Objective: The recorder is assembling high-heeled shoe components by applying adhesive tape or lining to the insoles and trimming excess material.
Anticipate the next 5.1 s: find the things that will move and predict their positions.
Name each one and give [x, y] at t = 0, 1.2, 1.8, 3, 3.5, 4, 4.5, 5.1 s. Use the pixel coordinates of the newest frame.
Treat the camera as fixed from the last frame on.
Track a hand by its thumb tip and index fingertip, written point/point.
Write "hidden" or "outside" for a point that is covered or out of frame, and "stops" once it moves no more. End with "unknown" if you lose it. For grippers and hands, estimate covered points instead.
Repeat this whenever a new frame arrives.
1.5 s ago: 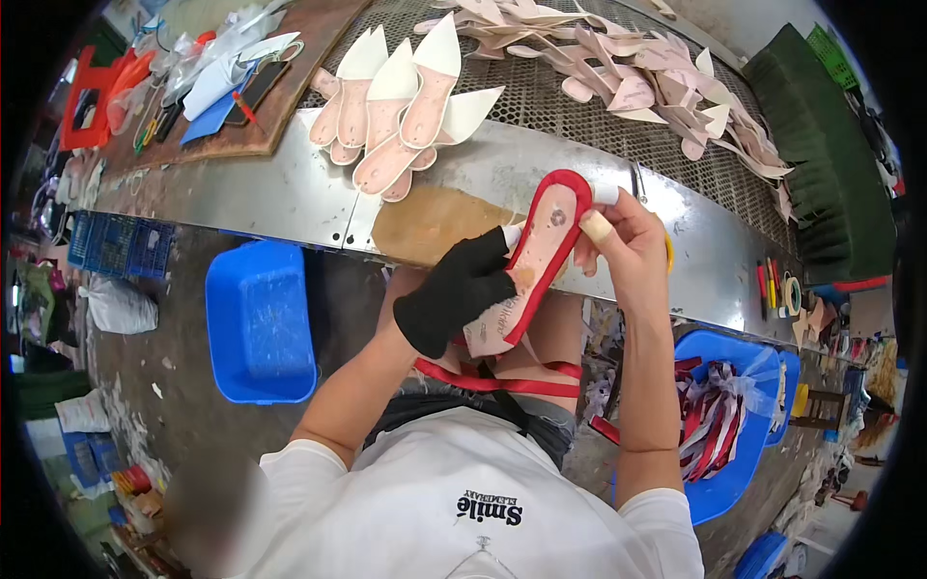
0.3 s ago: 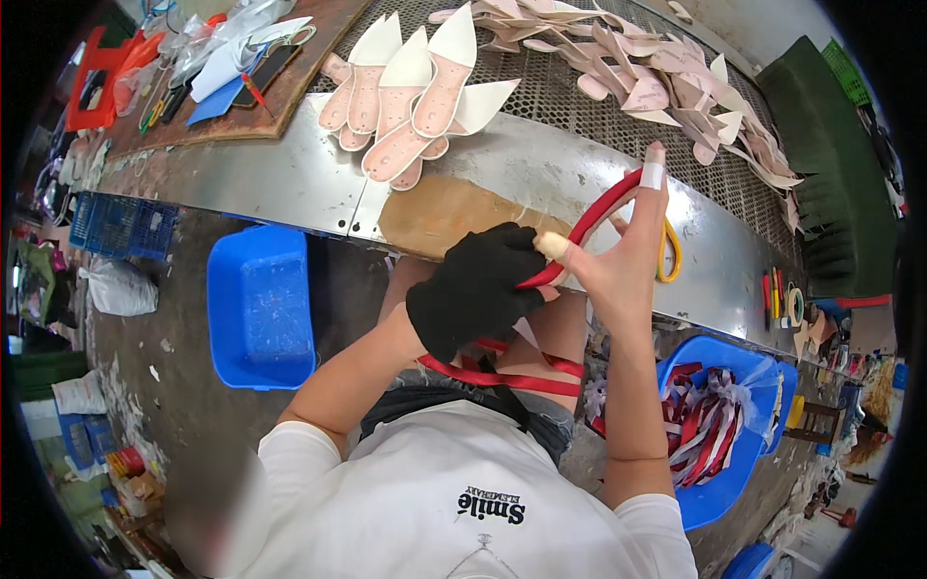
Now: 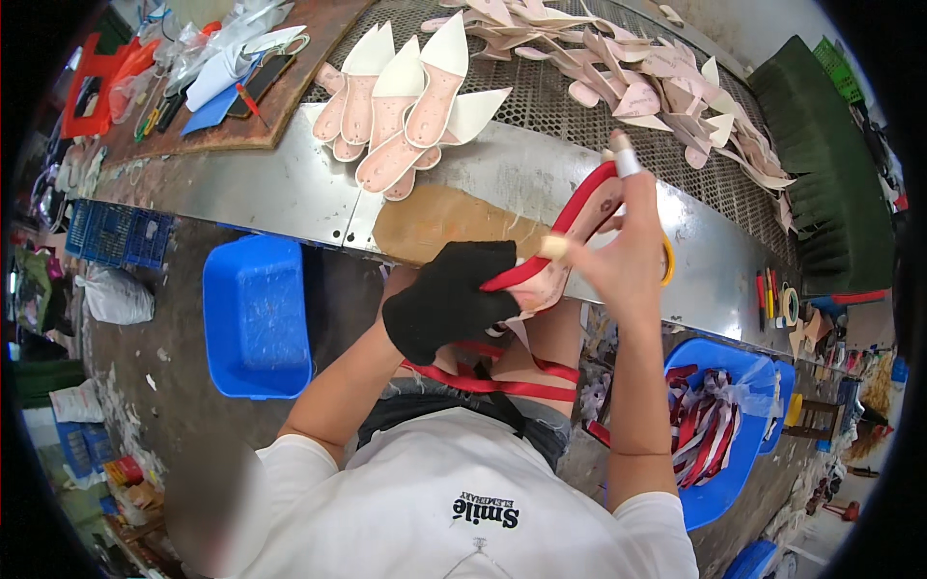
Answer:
pointed pink and white insole with red edging: [558, 249] [526, 206] [570, 234] [704, 238] stops
pointed pink and white insole: [439, 81] [439, 81] [439, 81] [442, 74] [465, 215] [469, 224] [435, 221] [424, 220]
long red binding strip: [495, 385] [488, 385] [493, 384] [428, 382] [436, 370] [450, 374] [430, 363] [428, 355]
left hand: [524, 313]/[519, 285] [515, 207]/[519, 219] [524, 214]/[516, 208] [403, 181]/[401, 163] [439, 242]/[448, 242] [461, 204]/[455, 186] [440, 221]/[438, 194] [448, 215]/[440, 191]
right hand: [586, 193]/[618, 146] [582, 255]/[565, 247] [595, 251]/[589, 237] [442, 89]/[474, 88] [532, 252]/[533, 214] [578, 230]/[569, 221] [506, 209]/[504, 199] [467, 202]/[470, 196]

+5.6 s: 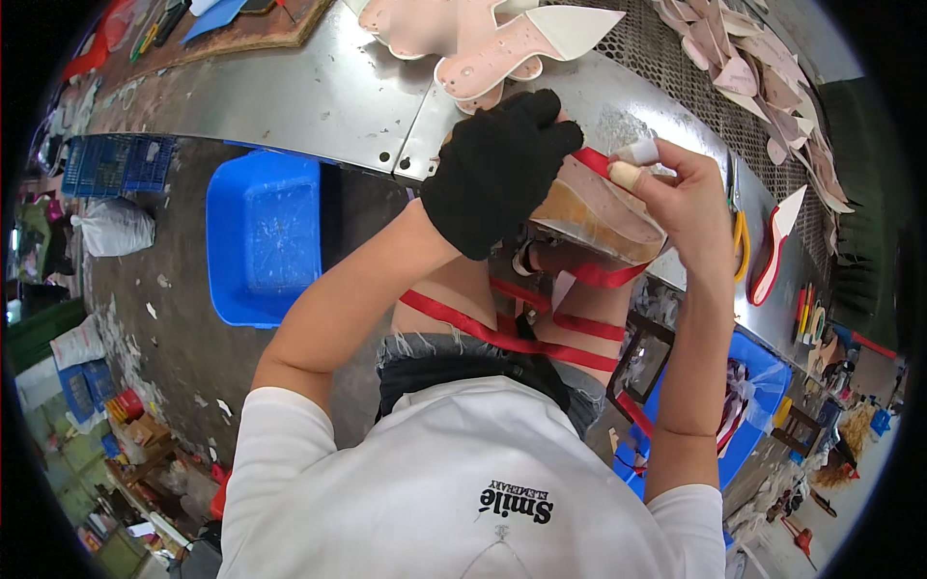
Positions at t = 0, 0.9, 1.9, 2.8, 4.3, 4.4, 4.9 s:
pointed pink and white insole: [582, 185] [654, 228] [675, 310] [746, 297] [632, 255] [632, 251] [661, 297]
long red binding strip: [510, 342] [521, 343] [546, 361] [545, 362] [541, 358] [542, 357] [556, 368]
left hand: [545, 156]/[567, 139] [590, 201]/[607, 186] [633, 264]/[602, 263] [654, 169]/[645, 143] [585, 173]/[585, 186] [585, 180]/[582, 190] [547, 162]/[601, 196]
right hand: [617, 169]/[612, 157] [650, 244]/[656, 224] [740, 287]/[730, 277] [650, 253]/[669, 237] [655, 262]/[651, 247] [658, 269]/[655, 250] [720, 244]/[741, 240]

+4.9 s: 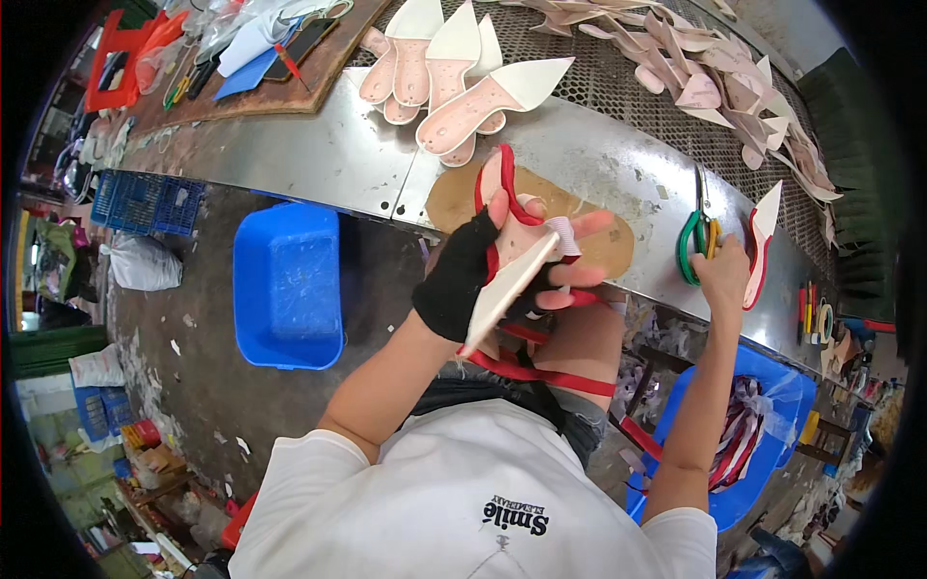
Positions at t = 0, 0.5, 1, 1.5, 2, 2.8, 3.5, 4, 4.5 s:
pointed pink and white insole: [513, 243] [510, 217] [533, 228] [552, 250] [567, 245] [565, 230] [591, 256] [587, 275] [585, 279]
long red binding strip: [536, 375] [520, 372] [549, 376] [557, 378] stops
scissors with green and yellow handles: [700, 229] [610, 309] [630, 294] [698, 214] stops
left hand: [490, 190]/[531, 209] [484, 171]/[520, 184] [511, 185]/[533, 202] [567, 226]/[559, 229] [592, 239]/[582, 228] [562, 192]/[556, 200] [596, 242]/[580, 250] [596, 279]/[569, 270] [600, 283]/[582, 269]
right hand: [699, 253]/[721, 246] [585, 361]/[596, 317] [612, 313]/[616, 305] [679, 265]/[704, 253] [653, 260]/[638, 264] [610, 257]/[610, 264] [608, 238]/[624, 253] [649, 170]/[645, 192] [631, 183]/[635, 184]

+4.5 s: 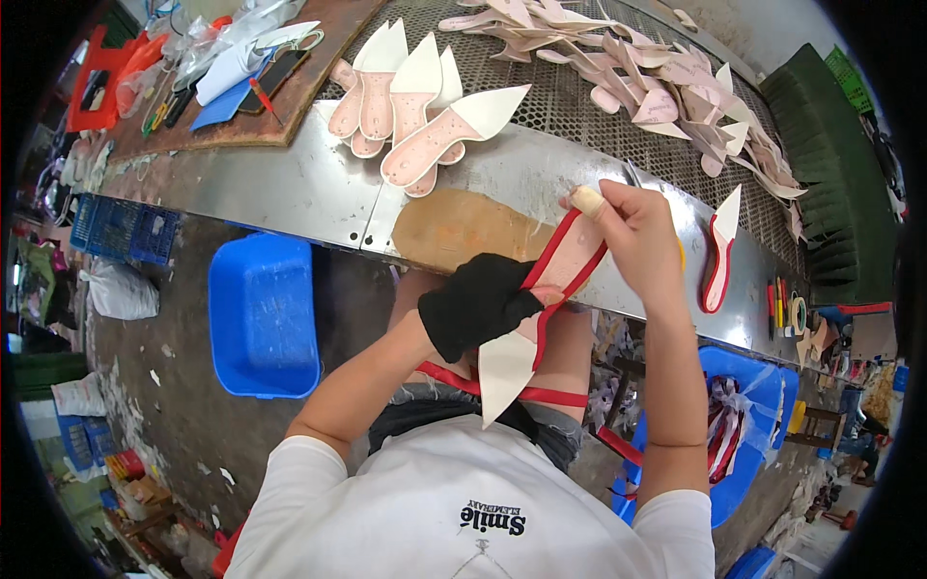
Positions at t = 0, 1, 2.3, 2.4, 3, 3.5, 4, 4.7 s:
pointed pink and white insole: [542, 297] [542, 267] [556, 260] [551, 258] [541, 252] [529, 255] [729, 243] [721, 247]
long red binding strip: [524, 392] [524, 392] [524, 392] [524, 392] [524, 392] [515, 391] [539, 395] [479, 387]
left hand: [555, 300]/[539, 288] [532, 288]/[528, 208] [524, 324]/[527, 282] [511, 320]/[517, 278] [496, 318]/[511, 271] [461, 293]/[500, 260] [424, 232]/[453, 222] [591, 267]/[584, 240]
right hand: [580, 204]/[586, 204] [588, 184]/[583, 199] [591, 169]/[602, 167] [608, 157]/[608, 177] [607, 183]/[598, 188] [628, 218]/[646, 172] [735, 267]/[737, 270] [596, 247]/[560, 214]

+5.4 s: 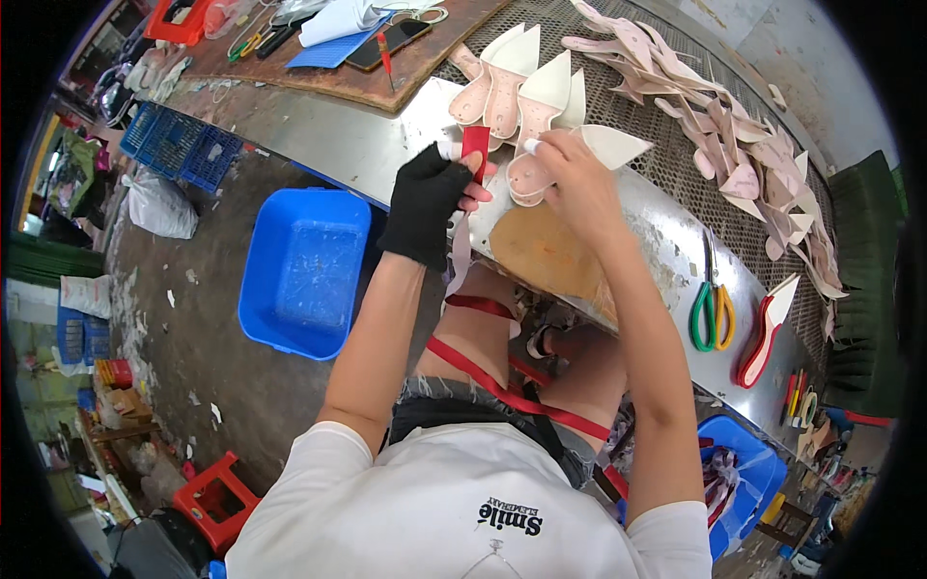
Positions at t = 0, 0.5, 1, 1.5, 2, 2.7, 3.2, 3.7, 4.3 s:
pointed pink and white insole: [572, 156] [614, 229] [613, 231] [592, 235] [583, 255] [572, 249] [577, 249] [585, 265] [602, 282]
long red binding strip: [510, 398] [535, 399] [538, 405] [532, 402] [520, 399] [513, 383] [517, 379] [520, 380] [532, 387]
left hand: [471, 155]/[477, 154] [594, 254]/[590, 261] [630, 203]/[618, 165] [584, 203]/[575, 203] [564, 239]/[563, 212] [564, 236]/[559, 213] [567, 235]/[565, 215] [566, 246]/[584, 235] [597, 258]/[610, 247]
right hand: [552, 184]/[536, 147] [639, 288]/[648, 248] [679, 306]/[668, 300] [636, 309]/[634, 298] [622, 310]/[621, 295] [592, 239]/[594, 231] [592, 236]/[599, 224] [601, 258]/[607, 254] [628, 283]/[628, 279]

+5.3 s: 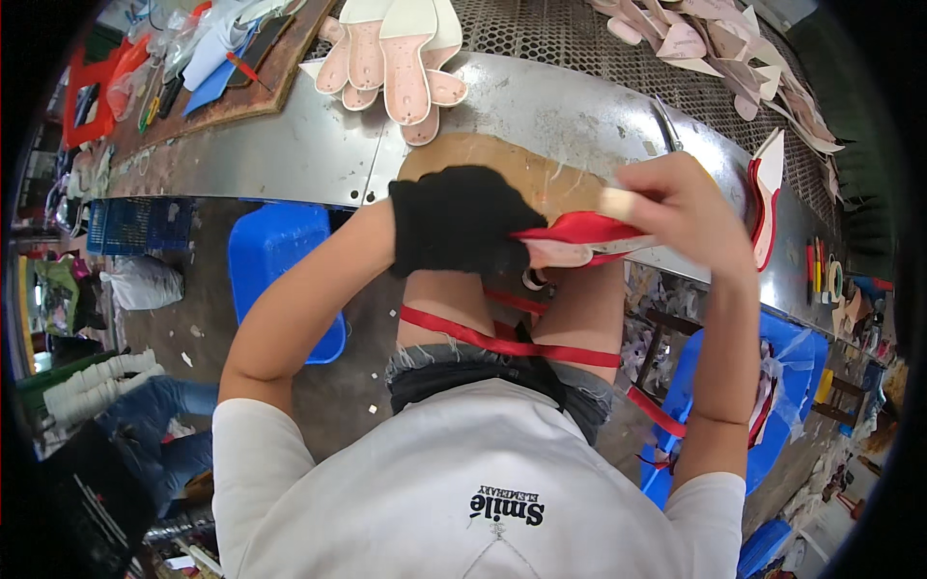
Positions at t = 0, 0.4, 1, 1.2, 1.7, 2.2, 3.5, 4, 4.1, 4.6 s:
pointed pink and white insole: [543, 246] [497, 238] [500, 235] [499, 248] [538, 218] [539, 204] [494, 248] [472, 231] [463, 224] [449, 194]
long red binding strip: [507, 346] [514, 348] [498, 348] [503, 350] [551, 354] [505, 348] [562, 347] [534, 364] [521, 363] [481, 354]
scissors with green and yellow handles: [676, 152] [676, 152] [676, 152] [676, 152] [676, 152] [676, 152] [676, 152] [687, 168] [686, 167] [548, 269]
left hand: [518, 252]/[521, 233] [520, 203]/[535, 243] [504, 250]/[503, 246] [517, 253]/[524, 255] [521, 160]/[532, 141] [524, 134]/[537, 122] [487, 175]/[526, 202] [454, 156]/[499, 182] [432, 147]/[476, 166] [408, 133]/[451, 135]
right hand: [603, 210]/[633, 222] [643, 230]/[635, 228] [711, 196]/[694, 191] [687, 228]/[671, 223] [581, 227]/[588, 220] [565, 210]/[579, 196] [766, 203]/[677, 119] [691, 190]/[707, 178] [692, 192]/[693, 186] [515, 337]/[551, 265]

